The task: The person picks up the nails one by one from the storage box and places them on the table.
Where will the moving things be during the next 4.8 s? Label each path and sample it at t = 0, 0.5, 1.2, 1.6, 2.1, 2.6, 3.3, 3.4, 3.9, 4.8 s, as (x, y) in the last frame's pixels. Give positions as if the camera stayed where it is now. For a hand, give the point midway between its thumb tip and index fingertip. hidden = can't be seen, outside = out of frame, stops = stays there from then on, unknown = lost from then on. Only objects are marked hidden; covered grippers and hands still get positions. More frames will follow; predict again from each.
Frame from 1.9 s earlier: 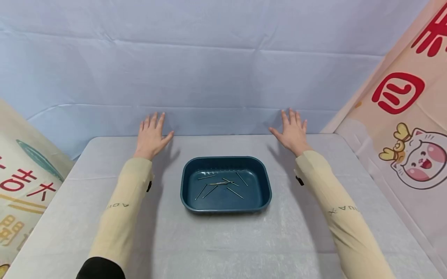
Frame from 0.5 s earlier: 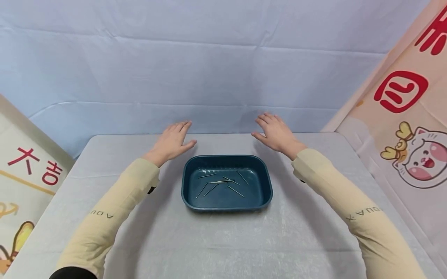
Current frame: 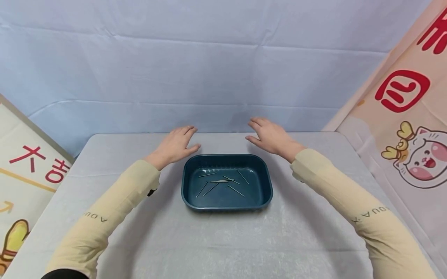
left hand: (203, 137) (208, 141) (210, 150) (208, 155) (208, 161) (204, 161) (202, 162) (201, 162) (198, 163) (194, 168)
right hand: (253, 131) (246, 136) (239, 146) (234, 150) (228, 156) (224, 163) (220, 168) (220, 169) (220, 173) (223, 178)

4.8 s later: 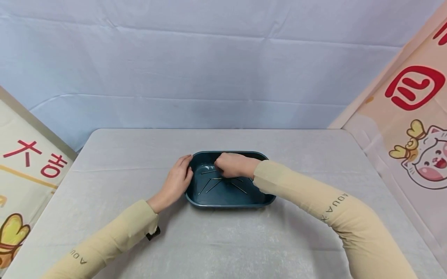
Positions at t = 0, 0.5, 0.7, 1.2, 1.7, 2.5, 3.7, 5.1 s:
thin metal nail: (220, 178) (220, 178) (220, 178) (220, 178) (220, 178) (222, 176) hidden (240, 158)
right hand: (226, 173) (226, 176) (226, 177) (227, 178) (226, 180) (228, 177) (236, 169) (247, 159)

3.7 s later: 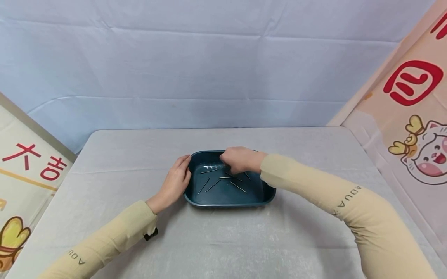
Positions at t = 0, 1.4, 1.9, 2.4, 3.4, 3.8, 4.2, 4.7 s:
thin metal nail: hidden (237, 157) (246, 156) (255, 154) (270, 152) (277, 152) (280, 152) (282, 154)
right hand: (234, 168) (244, 158) (251, 157) (259, 155) (277, 153) (282, 152) (285, 152) (287, 153)

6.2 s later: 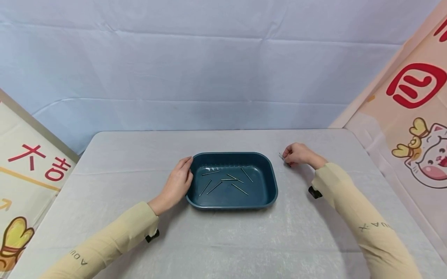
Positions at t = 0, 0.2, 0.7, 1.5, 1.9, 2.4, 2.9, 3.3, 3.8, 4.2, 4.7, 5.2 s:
right hand: (290, 159) (290, 160) (289, 160) (290, 154) (286, 153) (280, 153) (275, 152) (270, 154) (262, 155) (255, 157) (248, 160) (241, 163)

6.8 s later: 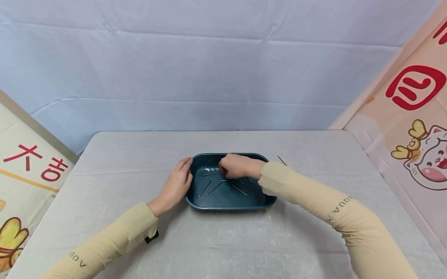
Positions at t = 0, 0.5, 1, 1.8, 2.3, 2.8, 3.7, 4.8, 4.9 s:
thin metal nail: (229, 181) (229, 181) (228, 181) (228, 181) (228, 177) (228, 174) (233, 167) (245, 158) (247, 158)
right hand: (229, 175) (229, 177) (229, 179) (228, 180) (228, 175) (230, 173) (237, 167) (248, 159) (249, 158)

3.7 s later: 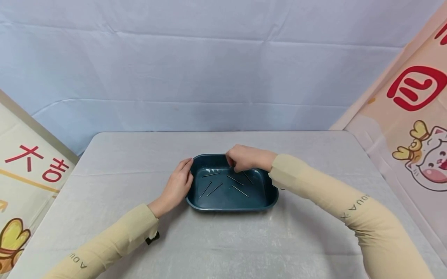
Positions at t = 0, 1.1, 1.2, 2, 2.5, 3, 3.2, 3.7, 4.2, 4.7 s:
thin metal nail: (233, 167) (246, 159) (247, 159) (259, 157) (266, 157) (273, 156) (277, 156) (284, 158) (289, 160) (294, 163)
right hand: (238, 167) (249, 159) (250, 159) (262, 157) (268, 155) (275, 155) (278, 155) (284, 156) (290, 156) (296, 159)

